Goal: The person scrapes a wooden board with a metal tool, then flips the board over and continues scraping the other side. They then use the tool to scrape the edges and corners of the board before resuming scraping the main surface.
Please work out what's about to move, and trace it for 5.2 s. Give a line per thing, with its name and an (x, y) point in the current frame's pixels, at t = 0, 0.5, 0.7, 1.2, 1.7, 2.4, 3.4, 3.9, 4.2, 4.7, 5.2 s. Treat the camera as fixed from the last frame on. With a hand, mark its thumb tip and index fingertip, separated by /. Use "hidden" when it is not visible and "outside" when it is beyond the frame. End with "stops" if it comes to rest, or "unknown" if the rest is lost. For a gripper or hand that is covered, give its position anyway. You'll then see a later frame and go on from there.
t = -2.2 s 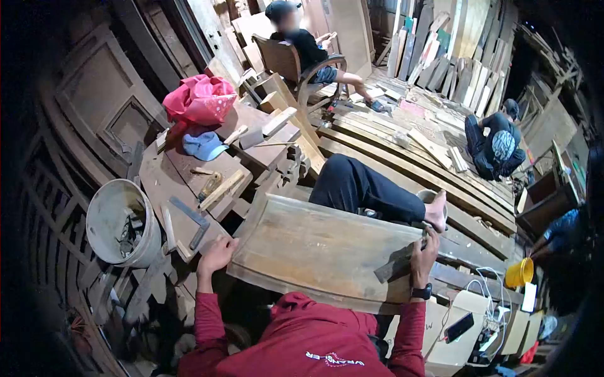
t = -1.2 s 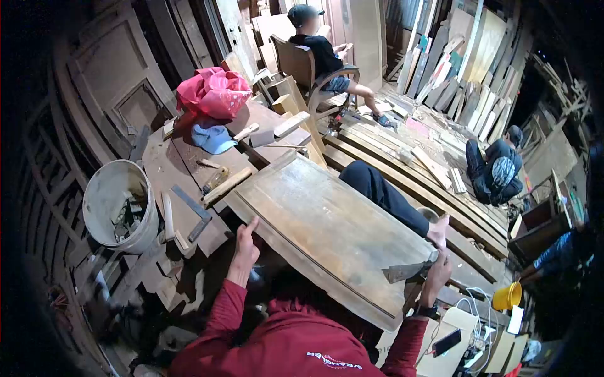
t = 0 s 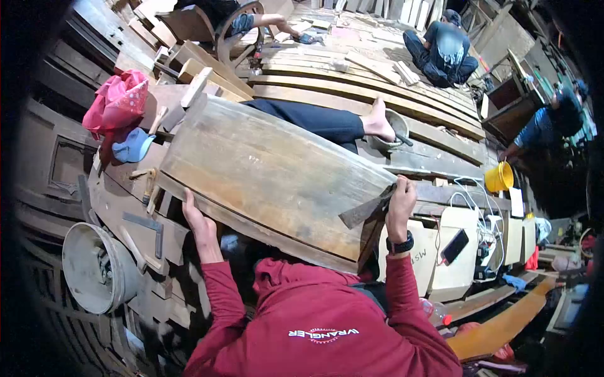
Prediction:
rectangular wooden panel: (274, 181) (276, 184) (277, 185) (284, 188) (282, 189) (285, 190) (283, 191) (286, 187) (285, 186) (294, 184) (313, 182)
metal scraper with dark handle: (368, 207) (373, 210) (371, 210) (379, 199) (408, 203) (405, 200) (379, 186) (366, 175) (359, 175) (347, 188) (377, 175)
left hand: (186, 187)/(192, 181) (194, 191)/(166, 199) (250, 146)/(246, 133) (301, 128)/(299, 129) (300, 138)/(299, 134) (302, 138)/(301, 134) (303, 136)/(297, 136) (311, 132)/(301, 141) (315, 133)/(304, 142) (330, 136)/(318, 145) (363, 138)/(350, 146)
right hand: (401, 179)/(396, 178) (401, 179)/(400, 184) (397, 180)/(401, 184) (412, 166)/(408, 172) (446, 190)/(438, 193) (447, 190)/(439, 192) (417, 164)/(407, 169) (393, 151)/(397, 151) (388, 152)/(391, 151) (371, 159)/(375, 155) (403, 150)/(404, 148)

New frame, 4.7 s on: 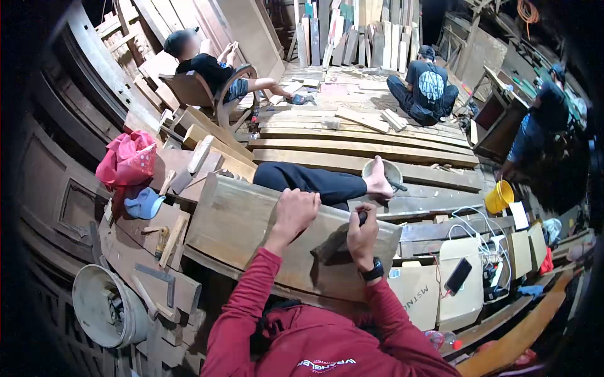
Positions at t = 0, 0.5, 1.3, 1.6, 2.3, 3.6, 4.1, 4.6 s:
rectangular wooden panel: (291, 240) (308, 237) (306, 253) stops
metal scraper with dark handle: (337, 239) (365, 225) (356, 247) (344, 252) (328, 245) (336, 230) (319, 252) (334, 233)
left hand: (319, 197)/(310, 205) (348, 195)/(338, 203) (332, 212)/(325, 212) (332, 209)/(324, 210) (326, 202)/(319, 204) (319, 203)/(314, 203) stops
right hand: (355, 212)/(359, 208) (385, 198)/(386, 197) (377, 218)/(379, 220) (357, 223)/(361, 225) (328, 217)/(333, 211) (342, 202)/(346, 199) (323, 231)/(326, 213) (339, 209)/(346, 201)

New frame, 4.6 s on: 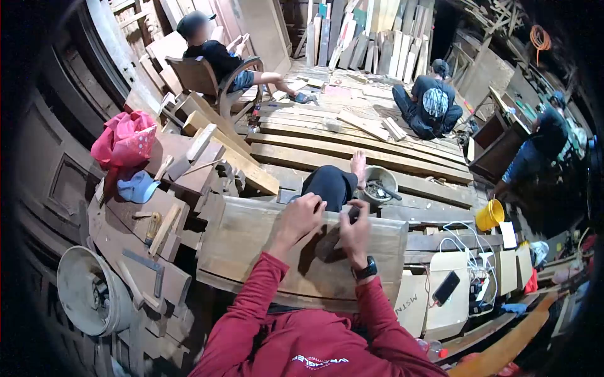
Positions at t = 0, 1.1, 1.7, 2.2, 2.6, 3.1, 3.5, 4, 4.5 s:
metal scraper with dark handle: (335, 236) (340, 220) (341, 221) (327, 247) (324, 239) (334, 225) (334, 223) (326, 239) (326, 232)
left hand: (325, 204)/(318, 205) (325, 204)/(318, 204) (325, 204)/(318, 205) (327, 204)/(319, 205) (323, 204)/(317, 203) (323, 203)/(316, 204) (323, 200)/(316, 202) (300, 192)/(290, 202) (300, 195)/(289, 205)
right hand: (342, 212)/(350, 205) (339, 207)/(339, 211) (345, 202)/(345, 205) (328, 219)/(335, 220) (325, 208)/(330, 207) (339, 197)/(340, 199) (336, 199)/(338, 202) (321, 211)/(327, 212) (322, 202)/(327, 200)

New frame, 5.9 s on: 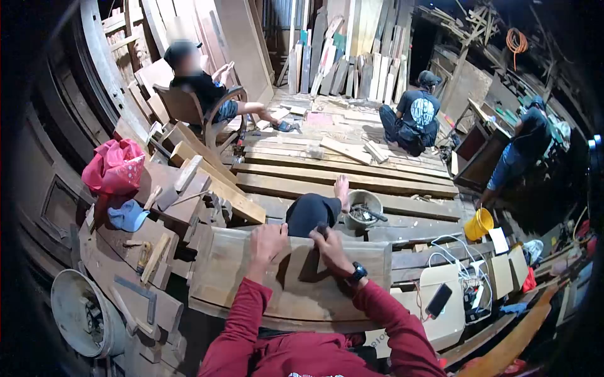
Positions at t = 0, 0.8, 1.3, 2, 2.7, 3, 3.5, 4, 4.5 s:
metal scraper with dark handle: (313, 258) (314, 264) (316, 259) (309, 270) (310, 266) (308, 270) (311, 260) (307, 273) (309, 262)
right hand: (310, 233)/(314, 235) (308, 237)/(311, 236) (311, 232)/(316, 233) (302, 243)/(307, 233) (305, 243)/(312, 219) (305, 247)/(311, 229) (307, 238)/(317, 232) (302, 249)/(308, 240) (301, 241)/(313, 235)

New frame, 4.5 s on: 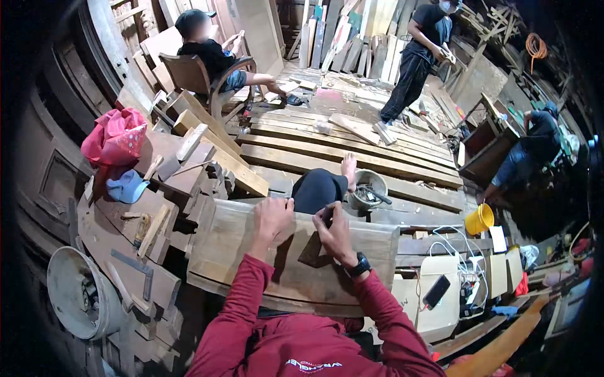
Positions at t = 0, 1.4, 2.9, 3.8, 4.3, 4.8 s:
metal scraper with dark handle: (315, 241) (312, 252) (348, 243) (355, 257) (355, 265) (337, 269)
right hand: (309, 219)/(322, 213) (307, 231)/(318, 221) (357, 236)/(367, 234) (368, 253)/(372, 253) (370, 260)/(373, 261) (349, 283)/(355, 281)

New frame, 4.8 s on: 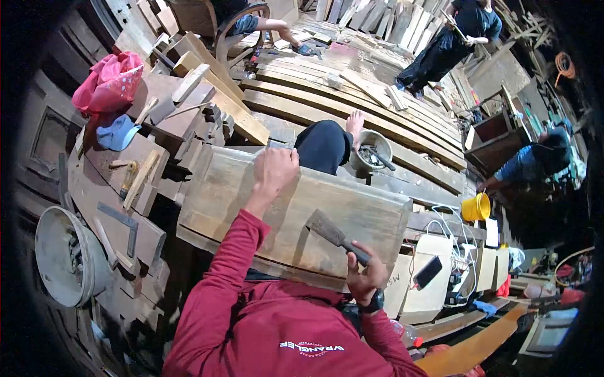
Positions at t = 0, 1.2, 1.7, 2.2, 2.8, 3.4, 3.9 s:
metal scraper with dark handle: (338, 237) (361, 242) (311, 259) (298, 257) (293, 259) (303, 222) (298, 236)
right hand: (350, 254)/(356, 253) (359, 256)/(383, 246) (297, 303)/(289, 294) (282, 303)/(271, 285) (277, 309)/(270, 298) (282, 276)/(275, 262) (281, 287)/(279, 277)

